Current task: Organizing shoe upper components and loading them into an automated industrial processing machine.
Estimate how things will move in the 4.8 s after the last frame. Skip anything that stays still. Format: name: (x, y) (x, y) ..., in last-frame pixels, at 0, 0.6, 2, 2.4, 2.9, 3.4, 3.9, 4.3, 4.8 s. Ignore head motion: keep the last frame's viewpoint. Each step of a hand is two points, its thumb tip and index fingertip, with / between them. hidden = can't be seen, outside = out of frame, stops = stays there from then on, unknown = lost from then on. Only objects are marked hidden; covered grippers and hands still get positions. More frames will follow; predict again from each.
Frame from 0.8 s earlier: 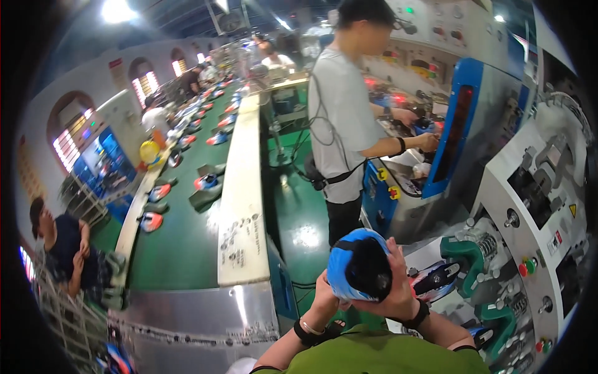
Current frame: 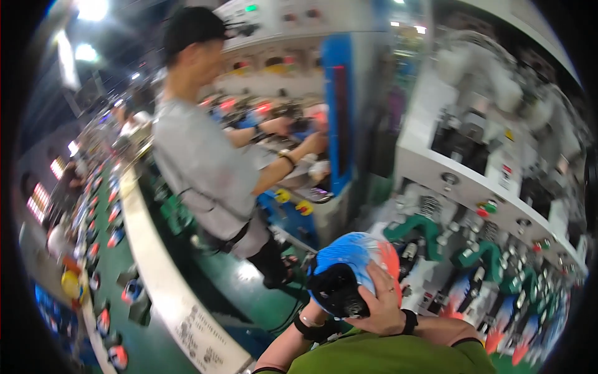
blue and coral shoe upper: (355, 273) (495, 101) (480, 121) (484, 123) (479, 136) stops
blue and coral shoe upper: hidden (437, 252) (474, 214) (470, 210) (511, 240) (554, 151) (557, 174) (558, 179) (557, 189)
blue and coral shoe upper: hidden hidden hidden hidden hidden (534, 259) (537, 240) (542, 244) hidden
left hand: (340, 270)/(352, 263) (409, 196)/(433, 217) (462, 162)/(474, 176) (459, 166)/(465, 170) (472, 207)/(476, 217) (527, 207)/(527, 223) (536, 198)/(535, 207) (535, 202)/(536, 211) (544, 242)/(544, 256)
right hand: (350, 315)/(360, 285) (492, 101)/(519, 77) (464, 118)/(496, 89) (490, 226)/(496, 232) (471, 282)/(519, 255) (549, 148)/(570, 139) (546, 248)/(549, 247) (526, 292)/(546, 274) unknown

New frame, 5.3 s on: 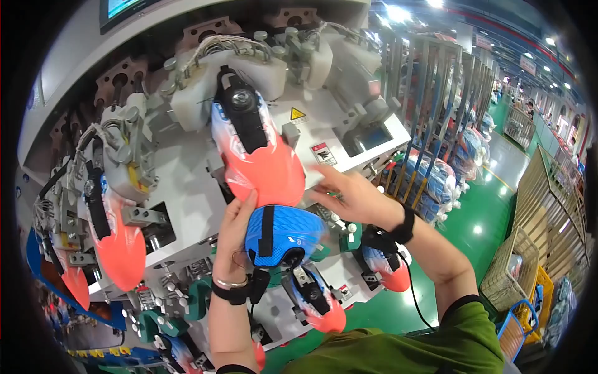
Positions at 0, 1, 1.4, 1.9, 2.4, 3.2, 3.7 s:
blue and coral shoe upper: (257, 150) (266, 163) stops
blue and coral shoe upper: (283, 236) (368, 83) (367, 98) (388, 108) stops
blue and coral shoe upper: (257, 353) (257, 353) (257, 353) (257, 353) (286, 336) (338, 368) (422, 300)
blue and coral shoe upper: (182, 355) (182, 355) (182, 355) (182, 355) (182, 355) (335, 352) (427, 291)
left hand: (251, 192)/(264, 195) (326, 257)/(338, 251) (284, 296)/(291, 296) (233, 337)/(210, 342) (280, 357)/(253, 331) outside/(328, 364) (304, 293)/(320, 283)
right hand: (313, 200)/(317, 172) (368, 82)/(391, 56) (383, 128)/(398, 105) (391, 183)/(390, 185) (302, 305)/(284, 318) (342, 368)/(335, 352) (427, 302)/(424, 295)

